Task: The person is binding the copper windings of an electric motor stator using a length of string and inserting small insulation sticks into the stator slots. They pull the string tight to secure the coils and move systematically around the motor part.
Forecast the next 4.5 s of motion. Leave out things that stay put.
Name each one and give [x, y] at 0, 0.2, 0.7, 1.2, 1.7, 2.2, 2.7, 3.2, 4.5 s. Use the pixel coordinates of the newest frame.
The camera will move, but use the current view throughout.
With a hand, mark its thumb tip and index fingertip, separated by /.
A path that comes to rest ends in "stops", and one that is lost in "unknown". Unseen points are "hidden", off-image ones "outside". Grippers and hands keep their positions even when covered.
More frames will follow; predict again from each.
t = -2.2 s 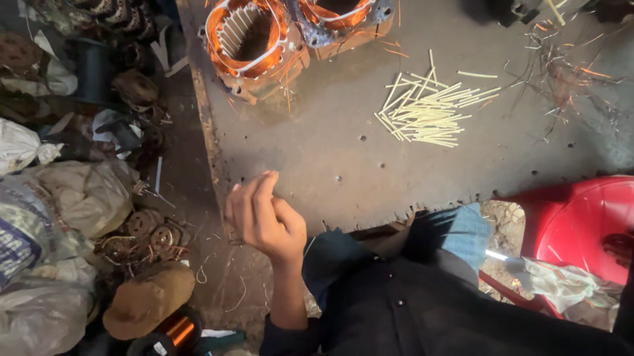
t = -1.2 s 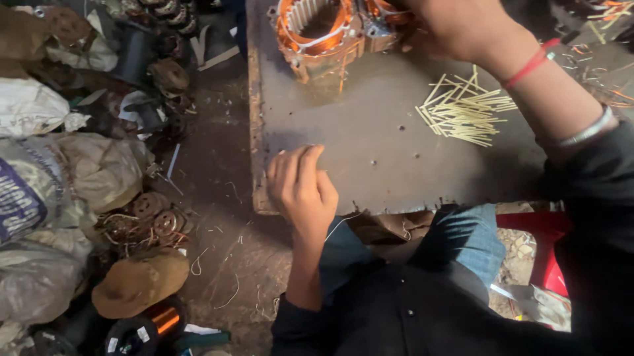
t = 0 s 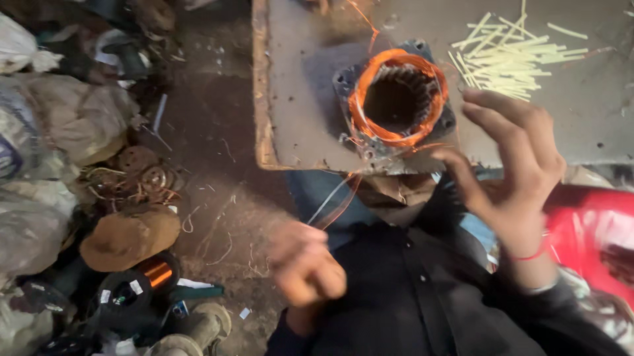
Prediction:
left hand: [313, 241]/[309, 244] [377, 200]/[376, 187] [389, 182]/[385, 173] [392, 191]/[392, 177] [393, 183]/[398, 173] [399, 163]/[401, 147] [434, 228]/[450, 216] [418, 212]/[427, 196] [450, 208]/[474, 181]
right hand: [436, 144]/[465, 108] [437, 155]/[458, 141] [416, 164]/[419, 149] [425, 196]/[430, 186] [430, 185]/[433, 174] [513, 227]/[516, 243] [509, 260]/[501, 261] [464, 169]/[471, 156] [433, 288]/[450, 280]

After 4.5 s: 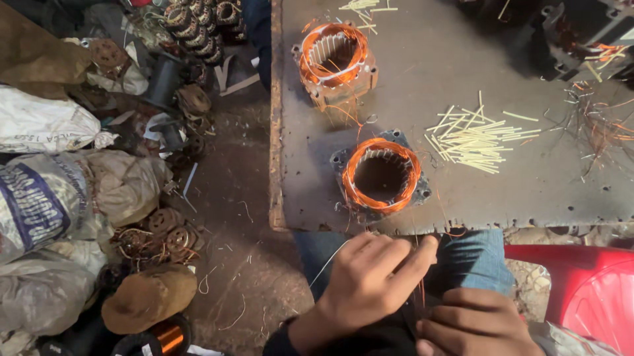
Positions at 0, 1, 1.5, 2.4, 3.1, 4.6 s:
left hand: [423, 255]/[437, 231] [398, 260]/[363, 227] [353, 259]/[352, 253] [395, 231]/[395, 213] [397, 234]/[392, 217] [455, 327]/[476, 323]
right hand: [420, 334]/[434, 324] [451, 185]/[423, 139] [408, 230]/[425, 205] [435, 241]/[446, 238] [437, 225]/[441, 224] [477, 248]/[458, 238]

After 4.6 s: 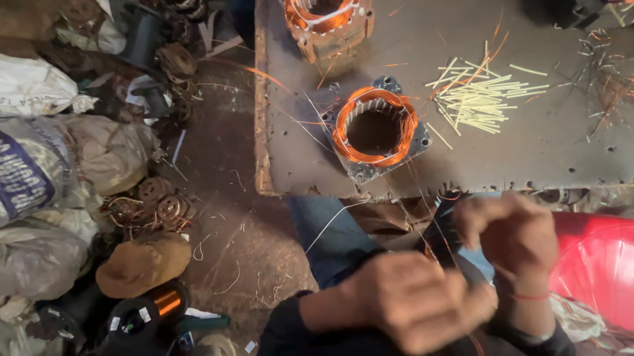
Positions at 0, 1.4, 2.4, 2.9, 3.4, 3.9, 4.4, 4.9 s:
left hand: [452, 293]/[474, 289] [350, 218]/[338, 192] [396, 169]/[393, 164] [382, 178]/[390, 166] [381, 182]/[386, 174] [381, 193]/[386, 186] [404, 215]/[397, 202] [369, 178]/[371, 167]
right hand: [477, 214]/[457, 204] [420, 186]/[420, 164] [429, 202]/[426, 197] [404, 183]/[412, 178] [415, 178]/[417, 174] [422, 180]/[422, 186] [438, 183]/[427, 190] [425, 302]/[426, 295]

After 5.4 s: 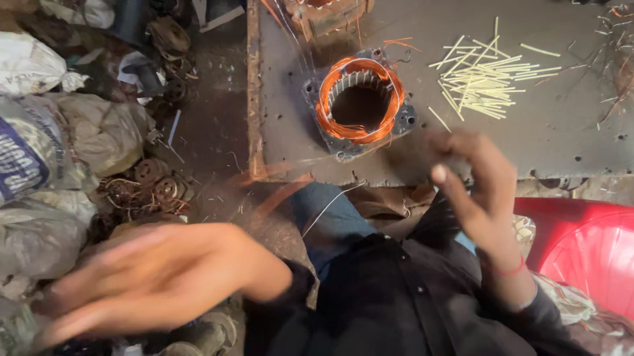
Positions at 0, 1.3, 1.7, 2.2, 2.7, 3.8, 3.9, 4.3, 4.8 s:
left hand: [71, 302]/[12, 273] [402, 165]/[411, 142] [415, 153]/[415, 134] [382, 166]/[380, 158] [375, 173]/[375, 164] [391, 184]/[407, 166] [418, 228]/[434, 212] [461, 306]/[475, 295] [403, 195]/[404, 176]
right hand: [431, 165]/[437, 142] [435, 129]/[437, 123] [438, 188]/[445, 177] [417, 173]/[414, 162] [408, 177]/[414, 169] [443, 294]/[442, 288] [457, 302]/[450, 293] [395, 184]/[396, 164] [453, 271]/[453, 252]

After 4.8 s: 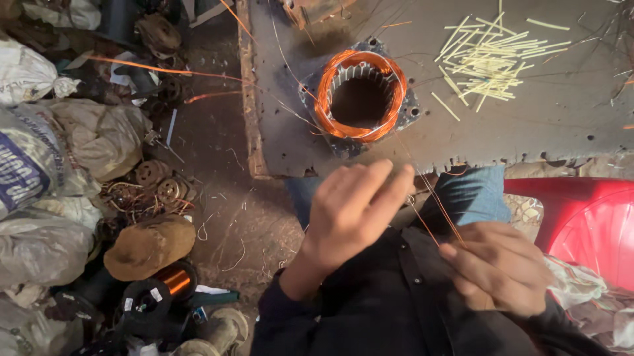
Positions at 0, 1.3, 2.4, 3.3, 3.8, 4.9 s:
dark metal stator with copper windings: [360, 97] [360, 97] [360, 97] [374, 109] [363, 104] [363, 104]
left hand: [406, 190]/[407, 171] [40, 106]/[19, 83] [47, 64]/[46, 71] [387, 166]/[365, 155] [408, 178]/[398, 168] [376, 162]/[395, 140]
right hand: [458, 267]/[458, 248] [407, 157]/[447, 76] [443, 107]/[446, 101] [414, 132]/[425, 126] [421, 149]/[428, 130] [493, 233]/[482, 246]

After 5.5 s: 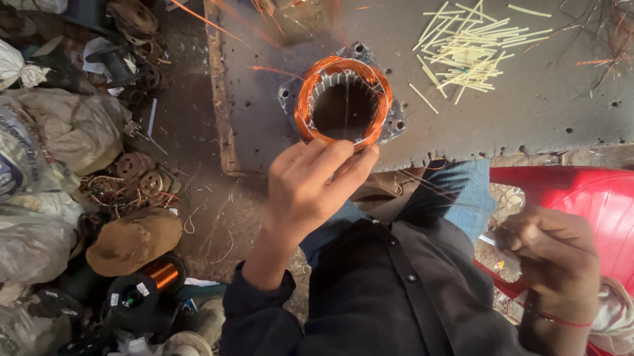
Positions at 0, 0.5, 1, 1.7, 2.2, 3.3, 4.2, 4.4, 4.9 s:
thin cream insulation stick: hidden hidden hidden hidden hidden [470, 203] [462, 198] [453, 200] [440, 210]
left hand: [357, 157]/[373, 146] [360, 154]/[368, 144] [353, 157]/[362, 144] [351, 159]/[363, 145] [371, 178]/[377, 166] [401, 212]/[396, 208] [400, 221]/[399, 216] [405, 219]/[400, 213] [399, 223]/[393, 210]
right hand: [537, 230]/[518, 245] [405, 187]/[418, 168] [387, 162]/[389, 156] [385, 160]/[389, 158] [425, 150]/[424, 147] [464, 213]/[458, 205] [455, 207]/[449, 205] [444, 208]/[439, 208] [431, 221]/[429, 208]

